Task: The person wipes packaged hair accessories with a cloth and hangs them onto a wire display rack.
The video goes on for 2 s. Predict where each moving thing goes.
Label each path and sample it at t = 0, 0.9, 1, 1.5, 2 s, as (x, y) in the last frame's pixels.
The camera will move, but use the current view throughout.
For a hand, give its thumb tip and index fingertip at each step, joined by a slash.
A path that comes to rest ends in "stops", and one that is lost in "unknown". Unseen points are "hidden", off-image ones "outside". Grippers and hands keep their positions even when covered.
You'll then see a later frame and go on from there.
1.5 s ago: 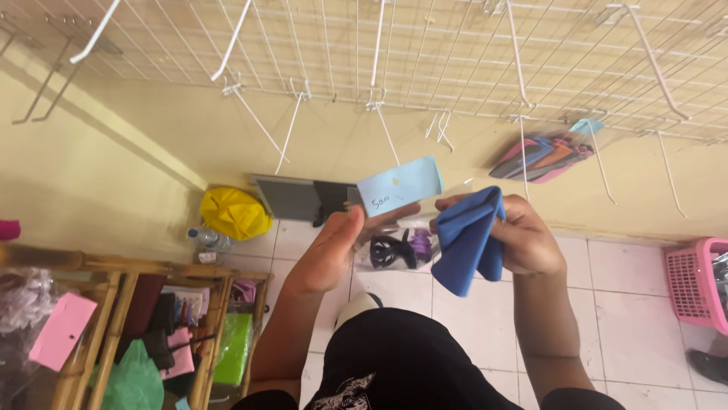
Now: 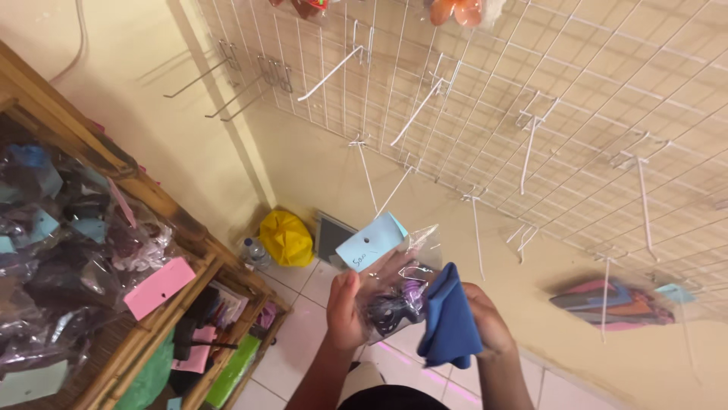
clear packet of black and purple hair clips with light blue header card: (392, 279) (417, 256) (424, 268) (414, 175) (455, 89)
blue cloth: (449, 321) (469, 290) (468, 272) (451, 214) (475, 164)
left hand: (351, 271)/(394, 245) (395, 239)/(428, 233) (397, 255)/(435, 243) (403, 155)/(417, 161) (447, 60)/(448, 65)
right hand: (458, 291)/(438, 292) (486, 288)/(470, 276) (489, 261)/(478, 251) (477, 207)/(455, 196) (511, 144)/(496, 103)

